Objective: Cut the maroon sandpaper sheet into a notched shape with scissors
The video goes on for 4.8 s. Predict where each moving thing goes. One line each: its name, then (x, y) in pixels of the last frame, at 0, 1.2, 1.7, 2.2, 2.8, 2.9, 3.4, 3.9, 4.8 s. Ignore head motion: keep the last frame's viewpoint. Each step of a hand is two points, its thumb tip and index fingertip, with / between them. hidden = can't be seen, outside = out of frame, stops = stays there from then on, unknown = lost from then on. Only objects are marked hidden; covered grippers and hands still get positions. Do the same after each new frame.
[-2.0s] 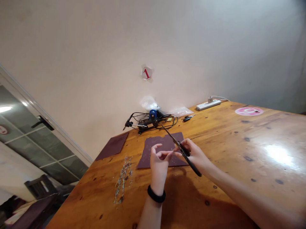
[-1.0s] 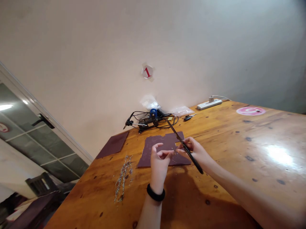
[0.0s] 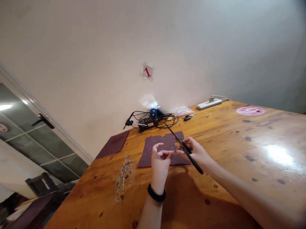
tiny thin shiny piece: (175, 151) (175, 151) (175, 151) (175, 151) (175, 152) (175, 152) (175, 153) (164, 145) (156, 146)
left hand: (176, 151)/(163, 145) (175, 150)/(162, 145) (175, 151)/(163, 145) (174, 152)/(165, 145) (173, 155)/(174, 146) (173, 155)/(174, 146) (174, 156)/(173, 146) (164, 147)/(153, 140) (156, 146)/(146, 139)
right hand: (177, 151)/(183, 146) (177, 150)/(183, 146) (177, 152)/(182, 146) (177, 152)/(182, 147) (177, 152)/(182, 148) (177, 152)/(182, 148) (177, 152)/(182, 148) (176, 150)/(183, 144) (177, 158)/(182, 146)

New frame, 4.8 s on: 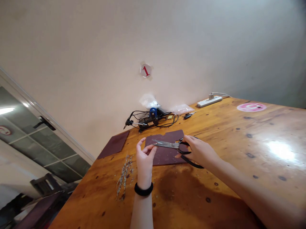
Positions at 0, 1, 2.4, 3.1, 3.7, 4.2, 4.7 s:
black-handled scissors: (178, 146) (179, 148) (179, 151) (181, 144) (185, 138) stops
left hand: (156, 146)/(145, 139) (159, 148)/(149, 143) (159, 148)/(150, 144) (158, 145)/(148, 143) (173, 154)/(176, 148) (175, 155)/(179, 147) (174, 155)/(176, 144)
right hand: (177, 156)/(181, 145) (181, 156)/(183, 146) (179, 160)/(185, 152) (174, 153)/(182, 144) (180, 142)/(190, 140) (182, 138)/(192, 136) (182, 141)/(191, 138)

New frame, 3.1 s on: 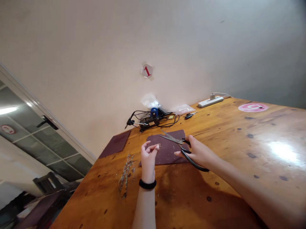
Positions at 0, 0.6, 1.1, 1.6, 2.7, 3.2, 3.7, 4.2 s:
black-handled scissors: (182, 144) (186, 138) (189, 135) (188, 136) (186, 141) (184, 142) (187, 144) (187, 144)
tiny thin shiny piece: (159, 144) hidden hidden hidden (178, 146) (178, 148) stops
left hand: (159, 145)/(150, 143) (174, 154)/(177, 148) (176, 155)/(180, 147) (175, 155)/(177, 144) (179, 147)/(172, 143) (180, 148)/(173, 144) (180, 148)/(174, 143) (180, 149)/(175, 144)
right hand: (175, 152)/(183, 144) (181, 142)/(191, 139) (183, 138)/(193, 136) (183, 140)/(192, 138) (179, 145)/(184, 143) (179, 148)/(185, 143) (181, 147)/(186, 144) (182, 148)/(187, 145)

